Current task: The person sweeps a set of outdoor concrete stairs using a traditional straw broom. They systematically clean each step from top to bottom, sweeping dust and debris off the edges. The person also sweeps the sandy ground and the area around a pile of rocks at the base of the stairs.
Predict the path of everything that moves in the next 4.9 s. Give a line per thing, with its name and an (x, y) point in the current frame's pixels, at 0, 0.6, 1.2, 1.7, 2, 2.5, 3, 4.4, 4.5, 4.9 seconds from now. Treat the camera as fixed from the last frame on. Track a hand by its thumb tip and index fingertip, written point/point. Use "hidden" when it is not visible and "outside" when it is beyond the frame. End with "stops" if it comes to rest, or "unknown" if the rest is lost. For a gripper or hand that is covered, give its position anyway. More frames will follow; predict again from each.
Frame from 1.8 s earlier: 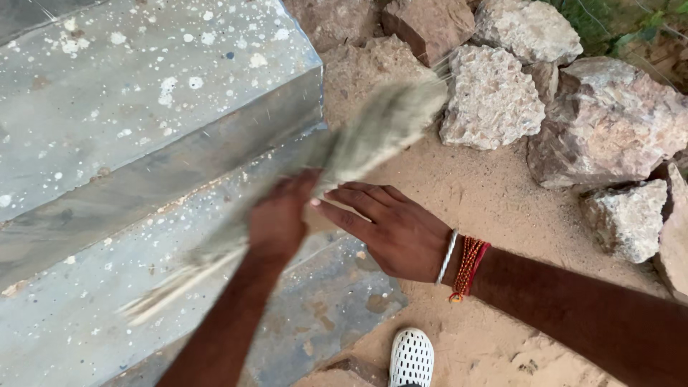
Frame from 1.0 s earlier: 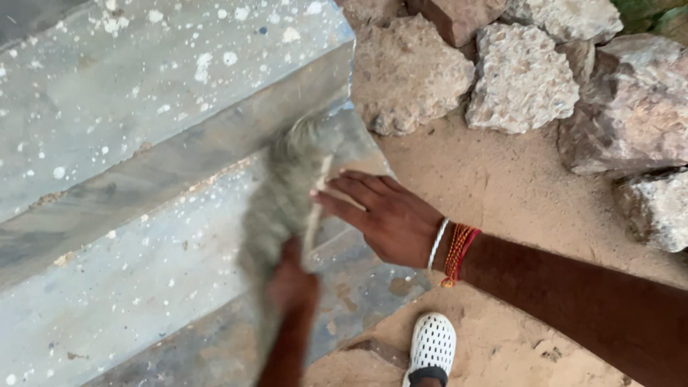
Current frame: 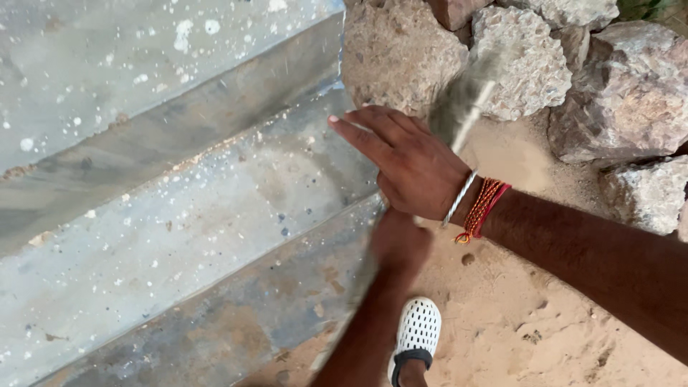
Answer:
straw broom: (446, 134) (371, 191) (359, 173) (348, 197) (352, 182) (376, 130) (154, 272) outside outside outside
left hand: (419, 229)/(410, 196) (389, 213)/(396, 186) (378, 196)/(390, 160) (371, 215)/(376, 187) (361, 230)/(363, 182) (365, 201)/(360, 177) (251, 344)/(212, 308) outside outside outside
right hand: (385, 162)/(336, 115) (404, 159)/(351, 109) (403, 148)/(366, 95) (430, 145)/(393, 92) (413, 147)/(376, 89) (342, 182)/(315, 131) (177, 348)/(203, 267) outside outside outside

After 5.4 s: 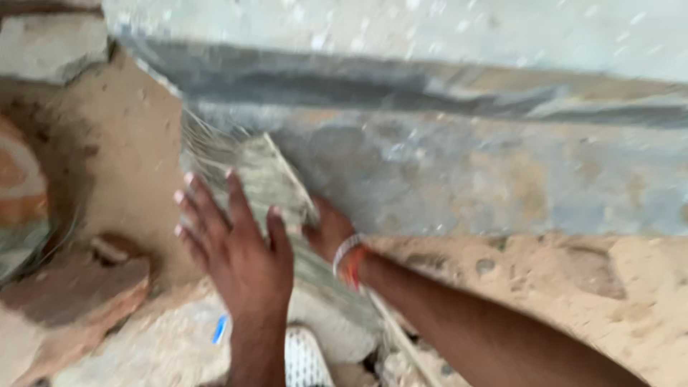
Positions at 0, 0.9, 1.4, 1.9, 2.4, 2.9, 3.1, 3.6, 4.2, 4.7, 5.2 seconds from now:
straw broom: (301, 236) (265, 223) (311, 235) (291, 205) (293, 207) (257, 189) (308, 198) (305, 188) (390, 189) (399, 153) (355, 219)
left hand: (275, 209)/(232, 174) (274, 228)/(223, 191) (284, 226)/(236, 193) (287, 234)/(239, 197) (285, 246)/(243, 204) (282, 253)/(236, 211) (287, 256)/(240, 215) (292, 270)/(247, 223) (317, 270)/(285, 216) (313, 227)/(292, 172) (378, 299)/(341, 241)
right hand: (300, 224)/(305, 192) (282, 242)/(280, 212) (330, 242)/(338, 207) (316, 189)/(296, 148) (319, 201)/(307, 153) (263, 189)/(277, 178) (319, 180)/(332, 173) (337, 226)/(326, 190) (419, 244)/(387, 194) (405, 181)/(381, 148) (355, 256)/(323, 219)

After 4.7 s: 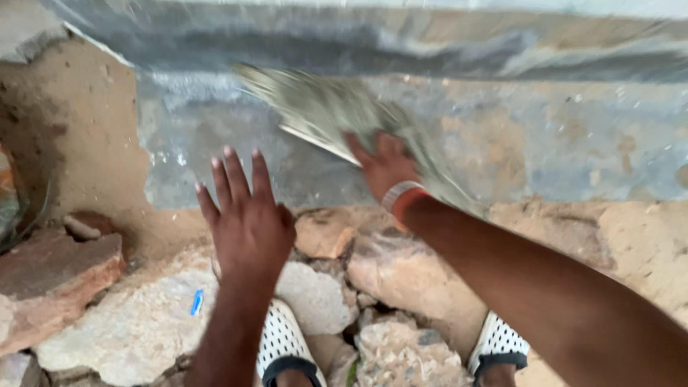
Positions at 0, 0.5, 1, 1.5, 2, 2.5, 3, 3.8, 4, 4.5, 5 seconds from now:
straw broom: (365, 134) (325, 201) (484, 192) (403, 167) (324, 120) (474, 166) (486, 206) (507, 206) (534, 211) (467, 156) (444, 148)
left hand: (276, 206)/(252, 151) (339, 270)/(298, 213) (355, 221)/(320, 166) (320, 146)/(285, 96) (293, 151)/(266, 101) (361, 217)/(345, 159) (375, 254)/(361, 194) (365, 250)/(356, 187) (384, 246)/(378, 184) (407, 231)/(407, 164) (458, 204)/(486, 135)
right hand: (374, 162)/(347, 130) (326, 236)/(292, 201) (509, 225)/(446, 189) (406, 203)/(375, 161) (297, 146)/(271, 117) (495, 221)/(483, 162) (508, 240)/(477, 199) (525, 218)/(523, 177) (541, 238)/(549, 183) (472, 161)/(478, 120) (430, 178)/(426, 140)

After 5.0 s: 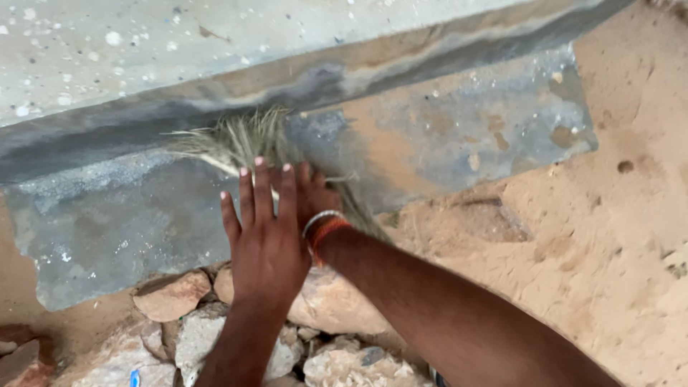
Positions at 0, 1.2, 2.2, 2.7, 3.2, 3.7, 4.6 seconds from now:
straw broom: (296, 172) (365, 185) (429, 171) (392, 167) (358, 196) (354, 185) (435, 120)
left hand: (288, 230)/(281, 162) (373, 74)/(414, 41) (348, 102)/(394, 81) (326, 96)/(368, 84) (324, 75)/(366, 69) (307, 87)/(352, 78) (314, 76)/(358, 65)
right hand: (289, 204)/(278, 169) (355, 210)/(330, 171) (417, 213)/(404, 164) (385, 192)/(355, 159) (374, 217)/(335, 185) (353, 209)/(319, 181) (436, 129)/(411, 99)

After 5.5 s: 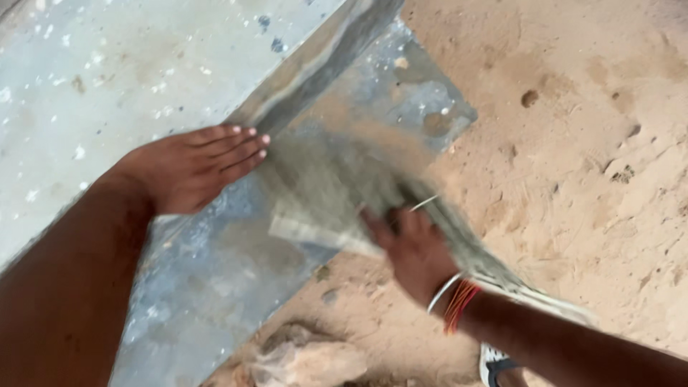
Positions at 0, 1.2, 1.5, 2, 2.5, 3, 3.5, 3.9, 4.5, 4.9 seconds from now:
straw broom: (392, 215) (386, 159) (349, 186) (473, 144) (452, 116) (394, 185) (369, 181) (432, 187) (421, 144) (373, 166)
left hand: (238, 186)/(274, 156) (228, 173)/(261, 132) (231, 161)/(273, 138) (239, 168)/(284, 146) (233, 154)/(272, 123) (299, 123)/(332, 91) (292, 126)/(320, 103) (301, 114)/(340, 89) (289, 115)/(333, 87) (284, 120)/(329, 88)
right hand: (406, 243)/(358, 207) (390, 182)/(361, 150) (341, 210)/(305, 190) (495, 163)/(444, 125) (456, 140)/(434, 107) (399, 213)/(372, 178) (366, 202)/(339, 181) (435, 223)/(416, 182) (418, 166)/(403, 130) (378, 194)/(350, 166)

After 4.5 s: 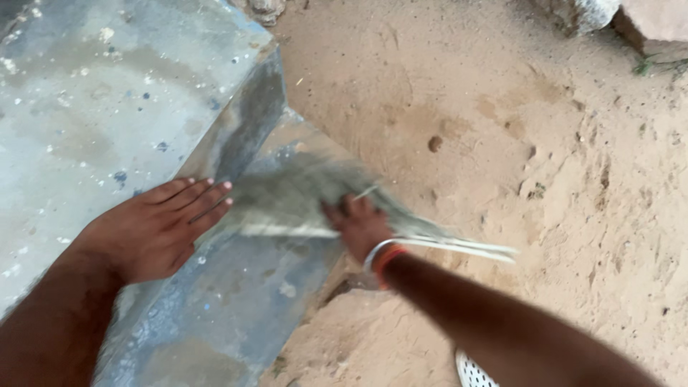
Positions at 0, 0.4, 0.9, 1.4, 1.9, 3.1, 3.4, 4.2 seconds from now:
straw broom: (339, 210) (298, 246) (408, 191) (412, 112) (338, 145) (411, 200) (419, 245) (330, 245)
left hand: (190, 236)/(229, 196) (185, 244)/(223, 199) (191, 242)/(222, 209) (188, 240)/(214, 209) (194, 240)/(219, 209) (184, 248)/(205, 217) (231, 244)/(234, 210) (284, 249)/(290, 218)
right hand: (342, 231)/(318, 202) (311, 271)/(274, 255) (419, 212)/(370, 172) (375, 119)/(370, 105) (321, 175)/(304, 163) (438, 223)/(424, 200) (428, 274)/(401, 249) (322, 285)/(299, 268)

